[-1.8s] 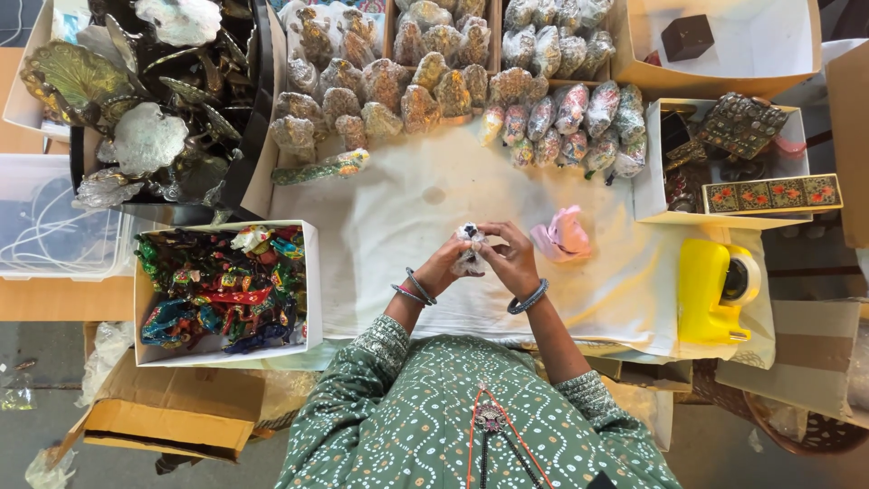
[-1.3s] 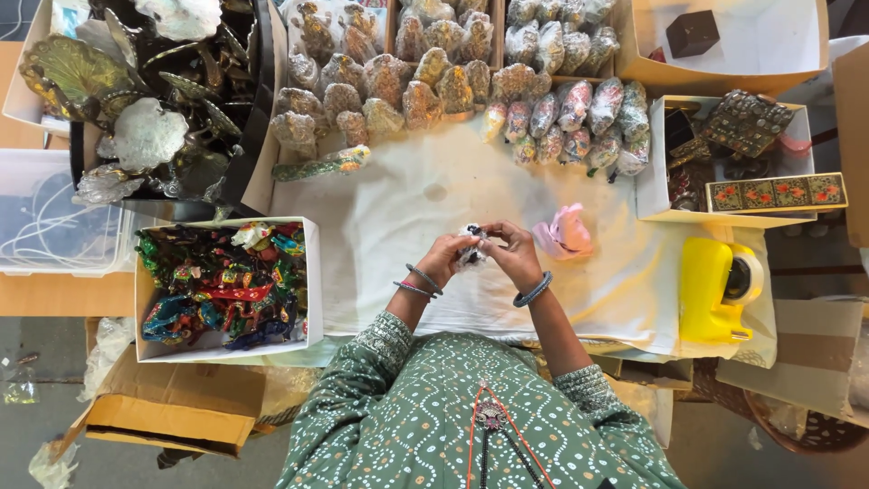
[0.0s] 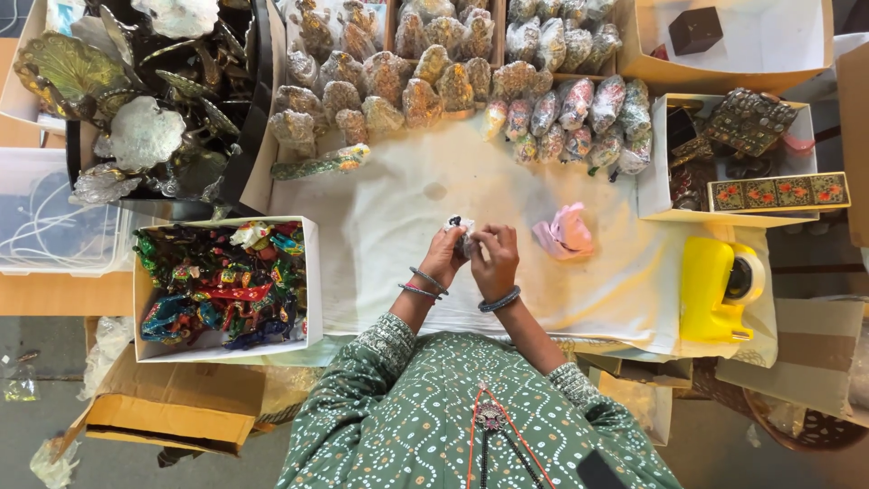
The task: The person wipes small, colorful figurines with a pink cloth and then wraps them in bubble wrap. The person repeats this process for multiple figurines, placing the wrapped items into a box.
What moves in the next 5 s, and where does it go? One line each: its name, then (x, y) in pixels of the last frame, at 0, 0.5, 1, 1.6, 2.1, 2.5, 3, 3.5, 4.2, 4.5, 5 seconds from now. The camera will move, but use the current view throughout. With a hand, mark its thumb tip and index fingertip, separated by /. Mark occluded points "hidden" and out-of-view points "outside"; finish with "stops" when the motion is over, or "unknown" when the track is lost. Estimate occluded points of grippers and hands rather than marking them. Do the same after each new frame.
bubble-wrapped small figurine: (462, 236) (461, 236) (469, 238) (469, 234) (475, 239) (474, 242) (473, 248) stops
left hand: (462, 227)/(464, 225) (463, 225)/(461, 223) (461, 223)/(473, 222) (471, 240)/(472, 218) (480, 250)/(478, 228) (480, 260)/(480, 226) (479, 259)/(486, 233) (471, 246)/(486, 238) (474, 245)/(483, 237) (468, 242)/(482, 236) (463, 235)/(476, 238)
right hand: (474, 239)/(476, 233) (476, 236)/(475, 230) (477, 241)/(479, 234) (487, 246)/(483, 239) (489, 236)/(491, 229) (491, 243)/(495, 225) (490, 250)/(483, 243) (482, 255)/(481, 243) (482, 246)/(482, 239) (476, 244)/(480, 238) (487, 241)/(486, 219)

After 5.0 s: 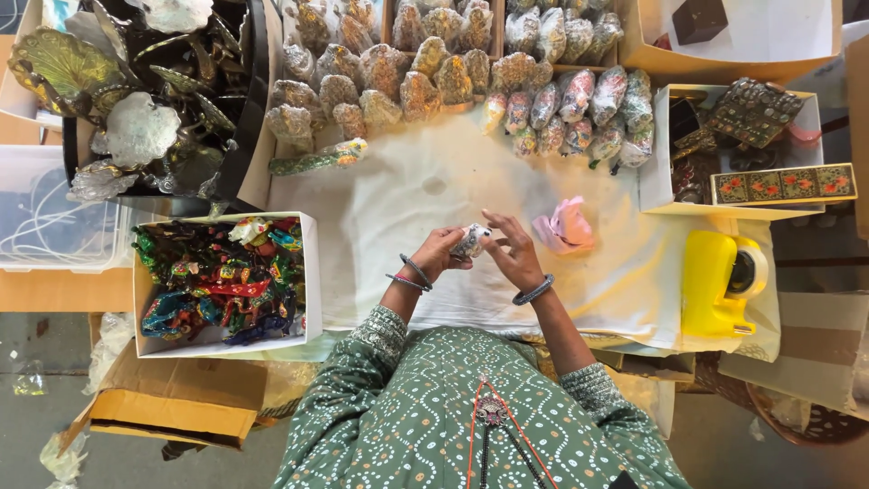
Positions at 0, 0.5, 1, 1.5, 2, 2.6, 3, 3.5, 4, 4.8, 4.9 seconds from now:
bubble-wrapped small figurine: (470, 242) (478, 229) (474, 230) (473, 228) (475, 228) (475, 229) (483, 226) (482, 225) (514, 169) (501, 136) (500, 135)
left hand: (463, 229)/(476, 232) (485, 241)/(480, 216) (480, 239)/(477, 221) (484, 238)/(474, 215) (480, 244)/(476, 208) (469, 241)/(464, 194) (472, 234)/(457, 204) (470, 229)/(475, 221) (442, 229)/(448, 234) (437, 234)/(445, 246) (437, 235)/(445, 246)
right hand: (486, 234)/(485, 212) (499, 233)/(499, 227) (491, 235)/(486, 220) (489, 237)/(495, 212) (492, 232)/(492, 224) (482, 243)/(492, 222) (481, 242)/(492, 218) (477, 235)/(492, 214) (506, 181)/(523, 167) (496, 145)/(514, 137) (494, 146)/(514, 135)

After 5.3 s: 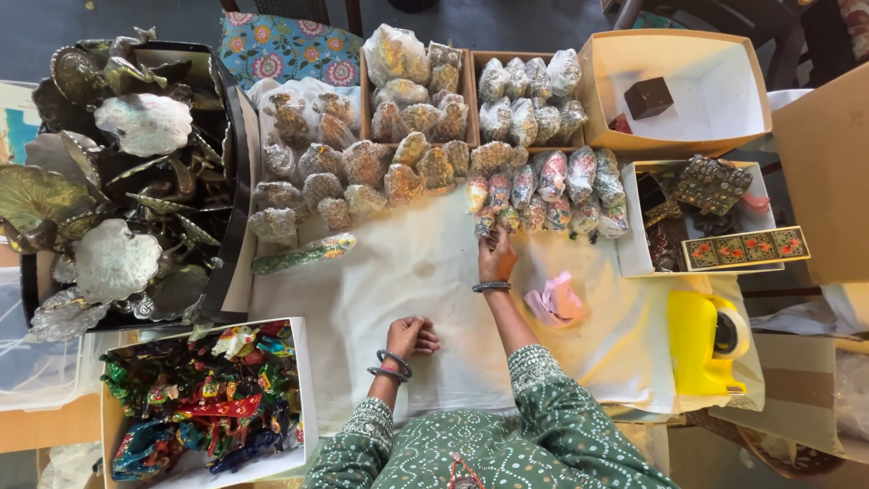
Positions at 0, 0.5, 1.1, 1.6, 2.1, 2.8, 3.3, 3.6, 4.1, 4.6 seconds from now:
pink cloth: (557, 300) (557, 300) (557, 300) (545, 294) (524, 301) (536, 285) (540, 275) stops
dark blue painted elephant figurine: (251, 450) (251, 450) (251, 450) (251, 450) (251, 450) (251, 450) (251, 450) (253, 432) (219, 456) (263, 445)
left hand: (421, 315)/(431, 325) (422, 315)/(431, 325) (420, 309)/(429, 317) (418, 311)/(424, 317) (436, 367)/(433, 358) (233, 439)/(229, 433) (229, 425)/(215, 429) (236, 419)/(228, 426) (217, 457)/(214, 450) (237, 421)/(225, 405)
right hand: (480, 236)/(495, 222) (478, 232)/(492, 228) (473, 332)/(472, 314) (536, 298)/(554, 272) (523, 313)/(524, 294) (529, 286)/(540, 280) (534, 277)/(544, 270) (536, 278)/(546, 271) stops

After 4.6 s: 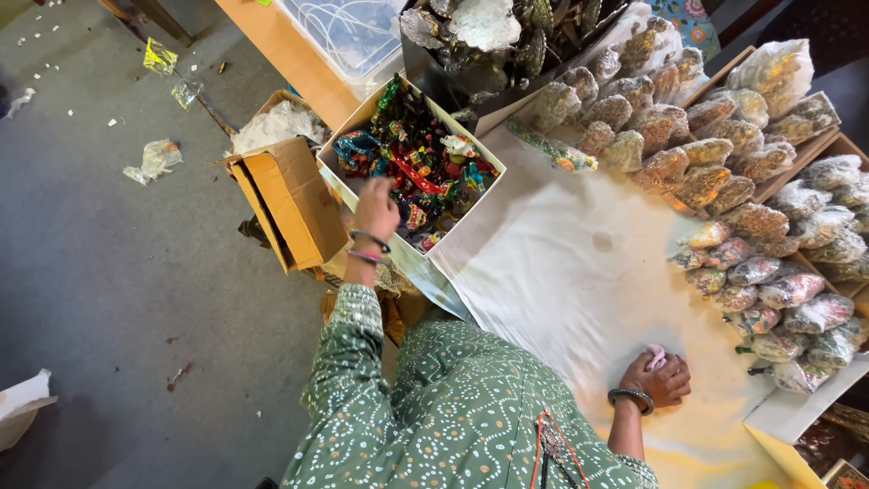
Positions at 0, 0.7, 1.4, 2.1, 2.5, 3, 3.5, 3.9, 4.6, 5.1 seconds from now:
pink cloth: (656, 357) (656, 359) (640, 367) (632, 309) (607, 359) (641, 336) (618, 340) (642, 347) (654, 346) (639, 337)
teal painted elephant figurine: hidden hidden (516, 228) (580, 274) (613, 298) (607, 323) (592, 308) (608, 331) (639, 330) (634, 324)
left hand: (389, 202)/(395, 186) (387, 175)/(372, 173) (496, 209)/(527, 216) (622, 286)/(625, 306) (618, 259)/(621, 282) (632, 313)/(631, 331) (605, 299)/(614, 308) (623, 313)/(622, 340) (636, 309)/(648, 308) (633, 305)/(649, 305)
right hand: (651, 353)/(666, 356) (652, 353)/(668, 357) (637, 366)/(647, 357) (640, 301)/(645, 301) (610, 360)/(623, 353) (647, 324)/(656, 316) (625, 346)/(646, 332) (618, 348)/(663, 331) (675, 332)/(671, 342) (643, 331)/(667, 322)

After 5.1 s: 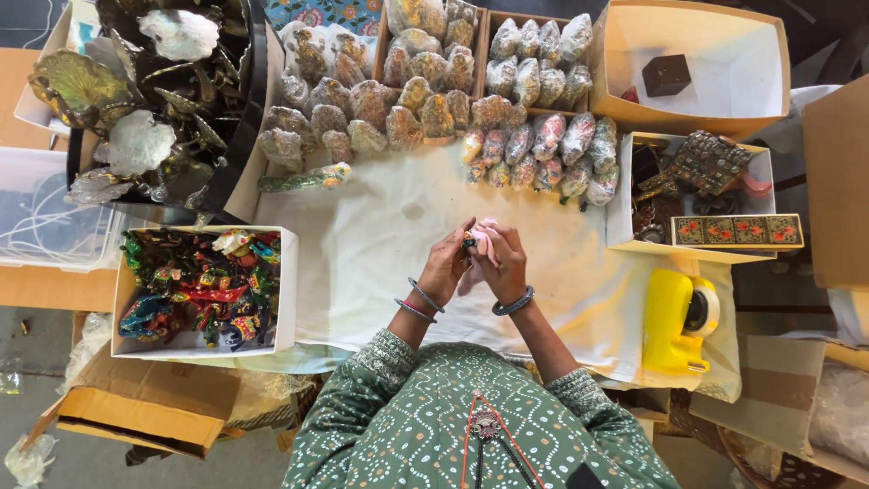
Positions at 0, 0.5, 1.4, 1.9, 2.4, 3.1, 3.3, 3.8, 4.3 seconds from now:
pink cloth: (481, 249) (476, 246) (491, 270) (490, 243) (479, 242) (483, 265) (485, 268) (481, 253) (482, 257)
left hand: (458, 230)/(474, 217) (460, 229)/(470, 218) (474, 239)/(465, 230) (481, 260)/(480, 241) (458, 233)/(457, 226) (469, 241)/(476, 248) (467, 237)/(477, 246) (464, 231)/(485, 241) (465, 236)/(489, 255)
right hand: (474, 245)/(481, 225) (466, 253)/(486, 227) (484, 257)/(493, 251) (484, 229)/(489, 223) (480, 242)/(483, 226) (467, 256)/(487, 250) (480, 254)/(495, 251) (467, 263)/(480, 244) (469, 255)/(485, 254)

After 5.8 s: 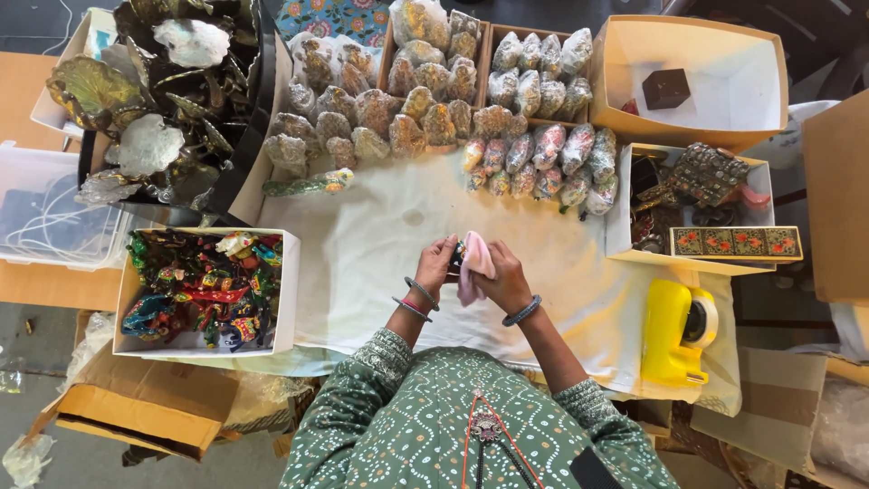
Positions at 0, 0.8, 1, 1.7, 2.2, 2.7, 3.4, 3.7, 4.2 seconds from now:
pink cloth: (474, 262) (496, 243) (498, 244) (480, 253) (505, 259) (506, 246) (481, 248) (472, 241) (486, 249)
teal painted elephant figurine: (458, 254) (474, 245) (480, 245) (465, 254) (463, 247) (481, 247) (469, 263) stops
left hand: (454, 235)/(462, 247) (475, 258)/(473, 230) (478, 257)/(476, 227) (475, 267)/(468, 231) (472, 262)/(460, 217) (487, 262)/(481, 236) (461, 238)/(473, 232) (452, 235)/(464, 229) (463, 240)/(478, 254)
right hand: (474, 271)/(476, 246) (482, 242)/(489, 232) (494, 236)/(491, 231) (485, 259)/(484, 251) (516, 249)/(512, 240) (491, 239)/(503, 240) (475, 240)/(476, 235) (473, 242)/(475, 234) (483, 258)/(488, 235)

